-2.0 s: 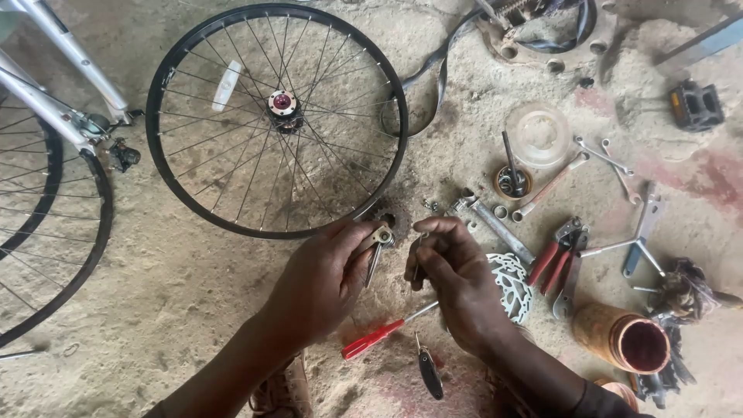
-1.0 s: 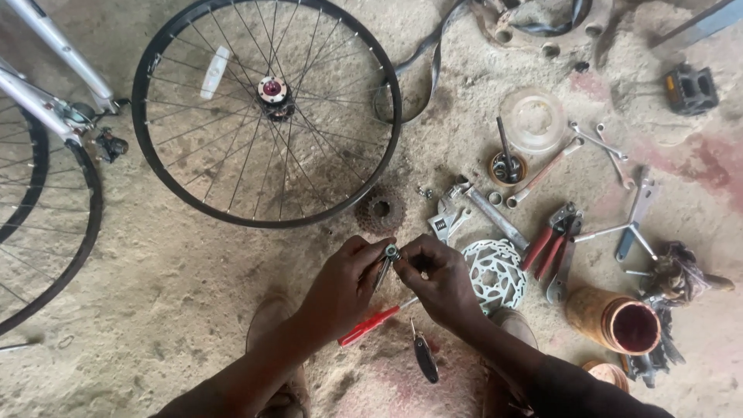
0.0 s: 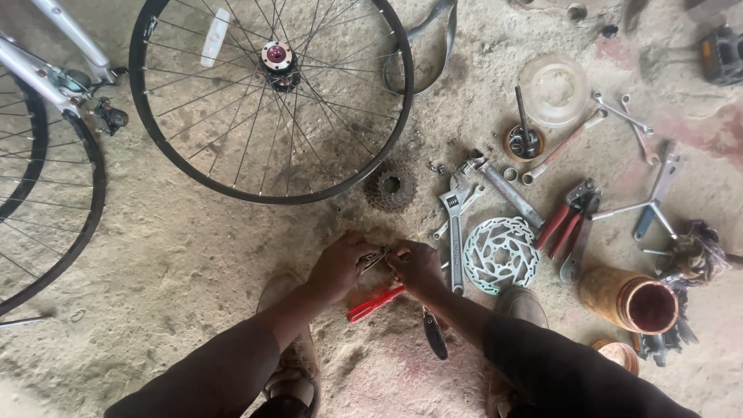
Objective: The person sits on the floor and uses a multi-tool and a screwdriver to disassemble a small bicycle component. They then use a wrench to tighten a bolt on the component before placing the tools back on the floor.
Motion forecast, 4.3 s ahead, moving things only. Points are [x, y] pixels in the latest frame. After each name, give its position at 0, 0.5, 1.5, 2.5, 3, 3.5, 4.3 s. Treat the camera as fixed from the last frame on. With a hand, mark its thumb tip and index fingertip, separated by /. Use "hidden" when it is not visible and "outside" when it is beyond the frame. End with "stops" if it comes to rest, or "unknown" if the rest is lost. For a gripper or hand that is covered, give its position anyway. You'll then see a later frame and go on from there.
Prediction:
left hand: [365, 261]/[378, 250] [361, 263]/[375, 249] [383, 276]/[381, 272] [357, 253]/[354, 252] [357, 251]/[356, 251] [360, 250]/[358, 251] [373, 252]/[375, 251]

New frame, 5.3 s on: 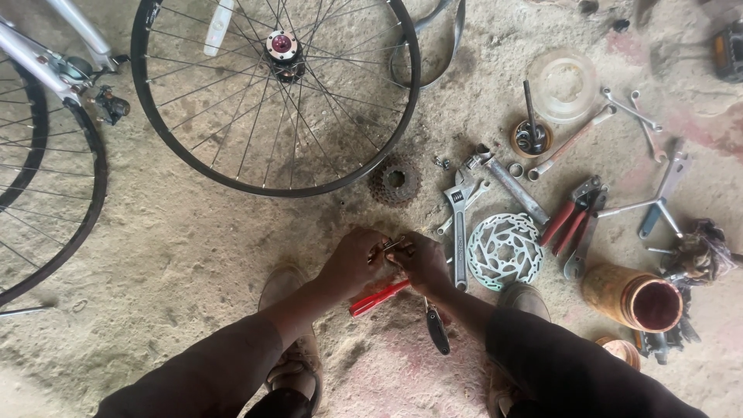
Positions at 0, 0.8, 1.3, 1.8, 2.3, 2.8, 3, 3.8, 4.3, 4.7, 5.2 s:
left hand: [380, 254]/[384, 247] [379, 260]/[383, 252] [378, 262]/[387, 248] [376, 258]/[382, 244] [365, 254]/[367, 249] [365, 257]/[364, 251] [366, 257]/[366, 251] [373, 253]/[379, 249] [381, 262]/[379, 261] [378, 264]/[384, 257] [377, 266]/[384, 257]
right hand: [382, 256]/[392, 249] [387, 256]/[393, 245] [393, 251]/[397, 248] [392, 252]/[395, 250] [390, 251]/[396, 249] [390, 251]/[397, 250] [391, 250]/[398, 250] [392, 253]/[398, 251] stops

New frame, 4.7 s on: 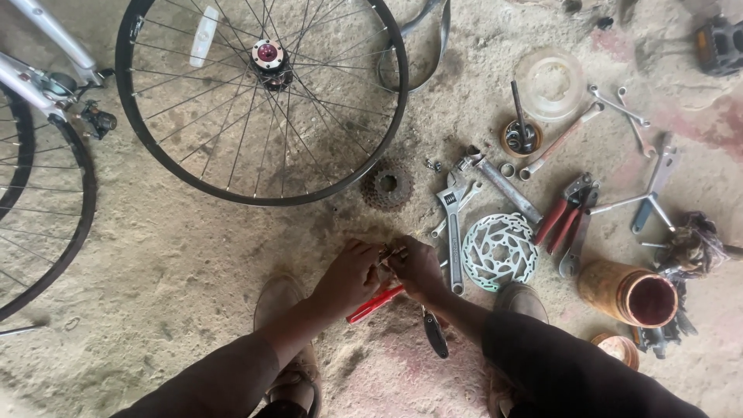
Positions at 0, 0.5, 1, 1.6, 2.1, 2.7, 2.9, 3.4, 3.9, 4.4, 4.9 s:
metal folding hex key multi-tool: [389, 253] [387, 254] [381, 253] [386, 254] [384, 253] [386, 252] [385, 254] [371, 256] [365, 247] [356, 250] [350, 243]
left hand: [373, 271]/[379, 263] [372, 273]/[379, 263] [371, 272]/[372, 269] [373, 280]/[370, 277] [371, 278]/[370, 274] [373, 274]/[371, 274] [373, 275]/[377, 270] [367, 279]/[366, 276] [361, 256]/[360, 257] [350, 249]/[351, 246] [346, 253]/[347, 254]
right hand: [390, 260]/[391, 251] [392, 257]/[394, 246] [391, 258]/[388, 245] [388, 257]/[391, 246] [392, 259]/[391, 247] [393, 257]/[389, 241] [391, 259]/[387, 244] [384, 245]/[380, 237] [381, 241]/[379, 229] [361, 228]/[359, 222] [366, 222]/[362, 219]

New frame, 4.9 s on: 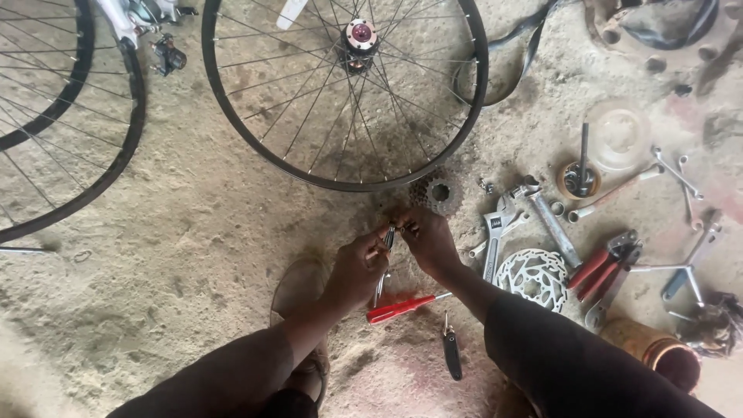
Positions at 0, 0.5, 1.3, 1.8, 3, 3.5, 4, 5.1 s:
left hand: [385, 258]/[385, 259] [385, 254]/[386, 247] [382, 255]/[381, 254] [372, 258]/[366, 260] [386, 249]/[380, 257] [386, 251]/[380, 258] [387, 260]/[377, 267] [390, 268]/[381, 272]

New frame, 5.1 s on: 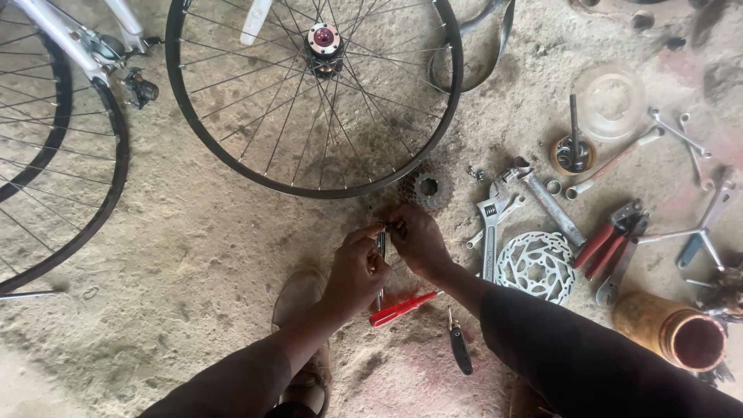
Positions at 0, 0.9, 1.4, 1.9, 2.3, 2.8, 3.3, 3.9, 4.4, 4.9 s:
metal folding hex key multi-tool: [381, 247] [381, 247] [381, 251] [380, 251] [382, 251] [381, 252] [380, 252] [379, 240] [384, 234] [382, 231]
left hand: [381, 267]/[372, 271] [376, 261]/[375, 259] [369, 244]/[373, 239] [351, 208]/[356, 216] [372, 224]/[368, 220] [380, 230]/[375, 224] [387, 234]/[370, 222] [378, 255]/[363, 234] [397, 242]/[376, 226] [387, 240]/[372, 232]
right hand: [388, 230]/[390, 222] [384, 227]/[387, 220] [387, 226]/[388, 221] [388, 225]/[389, 219] [388, 228]/[389, 222] [387, 228]/[388, 216] [387, 230]/[385, 226] [394, 229]/[393, 225] [402, 232]/[398, 231] [411, 227]/[406, 224]

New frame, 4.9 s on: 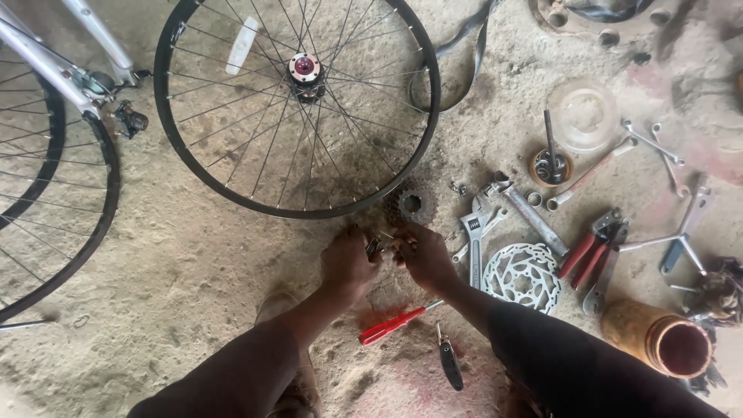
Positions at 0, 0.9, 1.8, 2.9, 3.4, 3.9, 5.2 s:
metal folding hex key multi-tool: [373, 247] [370, 251] [394, 228] [403, 246] [396, 258] [397, 262] [417, 311]
left hand: [378, 256]/[363, 248] [375, 254]/[365, 246] [397, 238]/[404, 208] [422, 251]/[438, 225] [392, 217]/[427, 218] [402, 228]/[427, 213] [426, 312]/[449, 274]
right hand: [399, 242]/[395, 239] [383, 252]/[385, 252] [408, 237]/[406, 238] [431, 241]/[432, 245] [431, 236]/[432, 240] [431, 240]/[430, 241] [444, 299]/[448, 295]

